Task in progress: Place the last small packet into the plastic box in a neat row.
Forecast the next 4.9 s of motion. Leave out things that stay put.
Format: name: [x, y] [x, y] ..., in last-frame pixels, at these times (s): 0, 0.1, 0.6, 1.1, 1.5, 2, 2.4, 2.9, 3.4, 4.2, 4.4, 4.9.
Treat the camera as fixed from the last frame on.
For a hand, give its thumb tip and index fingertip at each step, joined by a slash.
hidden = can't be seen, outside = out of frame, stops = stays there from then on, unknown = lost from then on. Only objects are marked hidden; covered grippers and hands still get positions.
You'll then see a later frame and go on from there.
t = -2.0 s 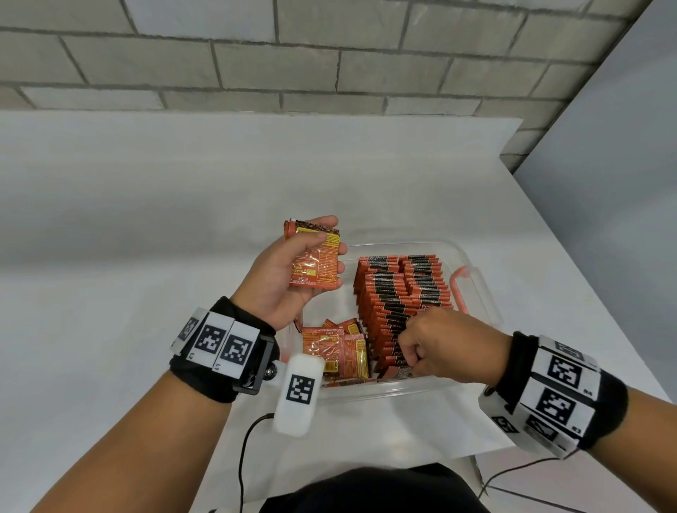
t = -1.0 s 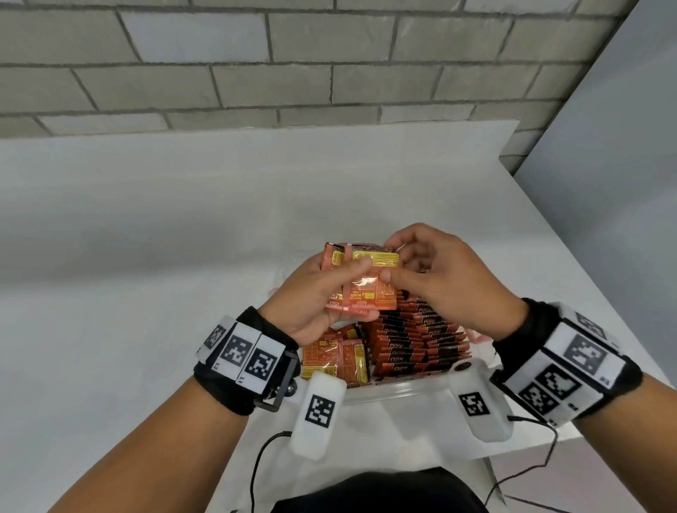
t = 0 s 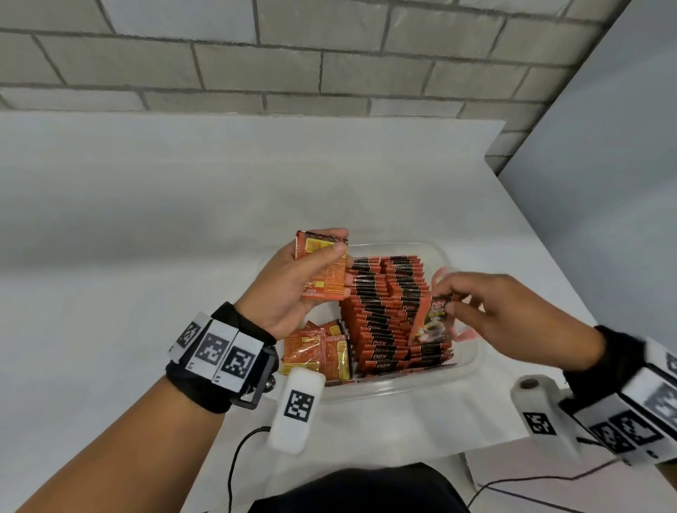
stack of orange coffee packets: [323, 267] [323, 265] [331, 269] [330, 270] [331, 268] [349, 274] [321, 278] [319, 267] [286, 253] [292, 256] [299, 260] hidden
orange coffee packet: [431, 319] [444, 344] [436, 361] hidden hidden hidden hidden hidden hidden hidden hidden hidden
orange coffee packet: hidden hidden hidden hidden hidden [366, 278] [347, 259] [362, 264] [386, 367] [377, 373] hidden hidden
left hand: [341, 246]/[353, 231] [339, 244]/[353, 231] [350, 249]/[362, 235] [347, 251]/[360, 237] [340, 257]/[359, 238] [370, 271]/[378, 253] [328, 229]/[351, 237] [344, 252]/[353, 227] [296, 224]/[311, 211] [303, 228]/[317, 218] [306, 237]/[320, 231] [369, 226]/[379, 235]
right hand: [443, 305]/[427, 304] [451, 328]/[435, 332] [439, 354]/[417, 356] [440, 345]/[433, 356] [439, 358]/[440, 357] [378, 272]/[374, 237] [359, 275]/[367, 271] [378, 261]/[367, 240] [396, 356]/[384, 363] [397, 356]/[393, 370] [396, 364]/[394, 370] [383, 250]/[394, 240]

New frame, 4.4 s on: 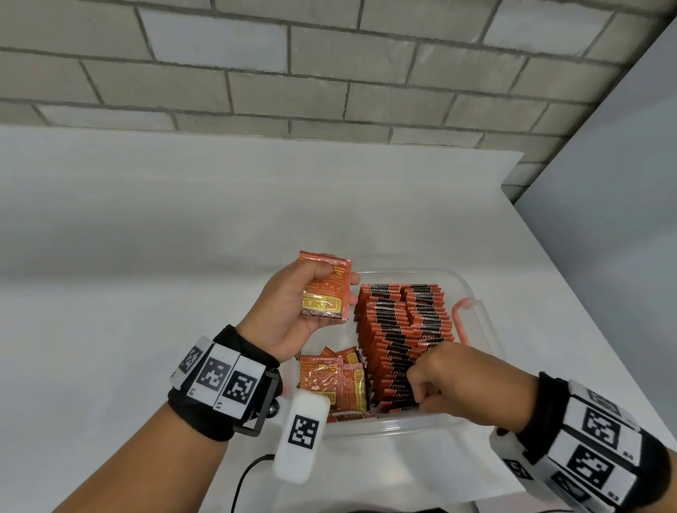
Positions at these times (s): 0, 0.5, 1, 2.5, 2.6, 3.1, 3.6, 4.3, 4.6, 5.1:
orange coffee packet: hidden [411, 279] [402, 272] [399, 409] hidden hidden hidden hidden hidden hidden
left hand: [333, 264]/[347, 259] [402, 259]/[409, 267] [388, 275]/[388, 264] [385, 307]/[408, 329] [386, 308]/[408, 329] [385, 309]/[408, 329] [386, 308]/[405, 329] [286, 332]/[286, 298] stops
right hand: [419, 398]/[417, 406] [414, 282]/[427, 274] [413, 301]/[422, 277] [412, 393]/[407, 404] [414, 396]/[406, 405] [422, 387]/[401, 397] [420, 389]/[399, 397] [318, 359]/[332, 354] [318, 386]/[312, 347] [326, 401]/[305, 357]

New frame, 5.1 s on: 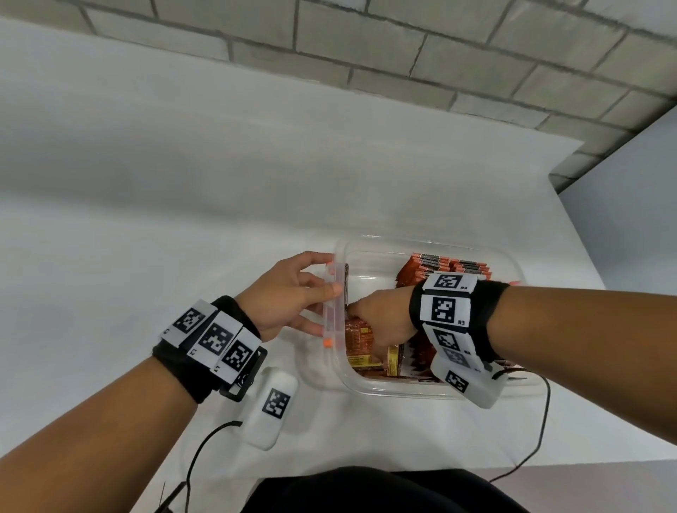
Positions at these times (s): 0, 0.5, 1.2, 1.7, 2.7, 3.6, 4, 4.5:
bunch of orange coffee packets: [370, 347] [402, 298] [484, 256] [491, 251] [494, 233] [468, 259] [472, 270] [469, 264]
left hand: [343, 286]/[341, 259] [343, 275]/[336, 252] [477, 241]/[489, 242] [485, 250]/[487, 235] [459, 220]/[480, 222] [465, 248]/[495, 247] [485, 259]/[494, 258] [486, 253]/[490, 246]
right hand: [371, 360]/[347, 316] [397, 306]/[386, 290] [489, 249]/[485, 217] [510, 241]/[500, 228] [504, 236]/[495, 219] [459, 301]/[492, 190] [433, 309]/[439, 207] [430, 303]/[440, 214]

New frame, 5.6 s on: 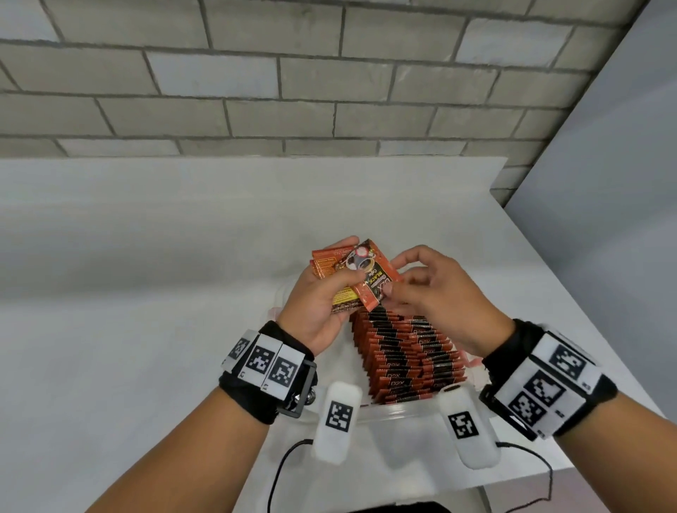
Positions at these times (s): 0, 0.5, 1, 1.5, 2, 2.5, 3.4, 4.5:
bunch of orange coffee packets: [336, 278] [340, 285] [346, 286] [348, 289] [347, 290] [347, 290] [326, 278] [342, 284]
orange coffee packet: [369, 273] [407, 298] [457, 376] [454, 387] hidden hidden hidden hidden
orange coffee packet: hidden hidden hidden hidden hidden hidden [357, 281] [379, 275]
left hand: [364, 271]/[366, 240] [365, 273]/[367, 248] [365, 270]/[372, 253] [366, 274]/[376, 258] [365, 274]/[373, 259] [359, 272]/[371, 260] [351, 270]/[360, 254] [360, 284]/[369, 262]
right hand: [381, 285]/[386, 267] [422, 289]/[417, 278] [460, 364]/[446, 367] [451, 372]/[439, 382] [450, 375]/[443, 384] [449, 382]/[448, 380] [372, 313]/[371, 293] [396, 275]/[393, 267]

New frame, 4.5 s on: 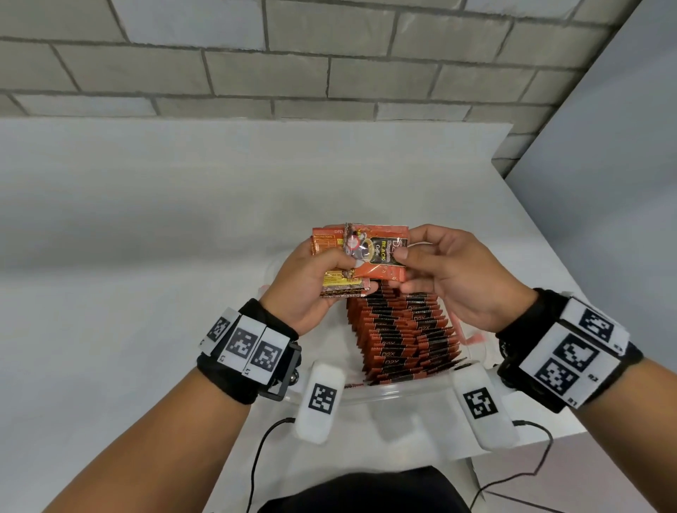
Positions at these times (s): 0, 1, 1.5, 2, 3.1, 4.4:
orange coffee packet: [377, 252] [394, 375] [393, 368] [389, 372] hidden hidden
left hand: [355, 261]/[366, 238] [336, 237]/[348, 236] [339, 242]/[350, 241] [338, 241]/[349, 239] [337, 241]/[349, 241] [343, 217]/[363, 234]
right hand: [394, 252]/[391, 244] [398, 360]/[387, 369] [404, 346]/[398, 363] [396, 358]/[402, 369] [407, 347]/[413, 362] [377, 268]/[385, 259]

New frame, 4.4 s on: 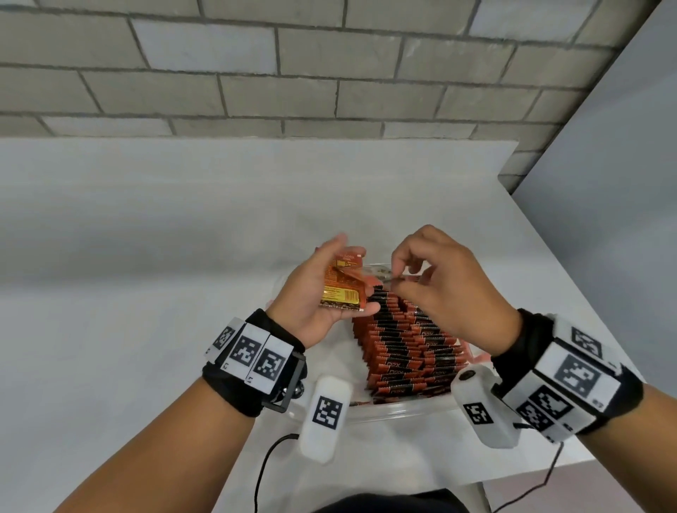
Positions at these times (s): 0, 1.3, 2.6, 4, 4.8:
bunch of orange coffee packets: [342, 282] [330, 272] [332, 278] hidden hidden
orange coffee packet: [379, 276] [406, 386] [396, 396] hidden hidden
orange coffee packet: hidden hidden hidden [398, 256] [451, 383]
left hand: [350, 235]/[370, 251] [348, 245]/[355, 241] [348, 253]/[357, 247] [379, 255]/[391, 251] [381, 289]/[391, 298]
right hand: [384, 285]/[392, 277] [415, 374]/[411, 382] [407, 368]/[405, 383] [425, 271]/[408, 226] [461, 363]/[453, 375]

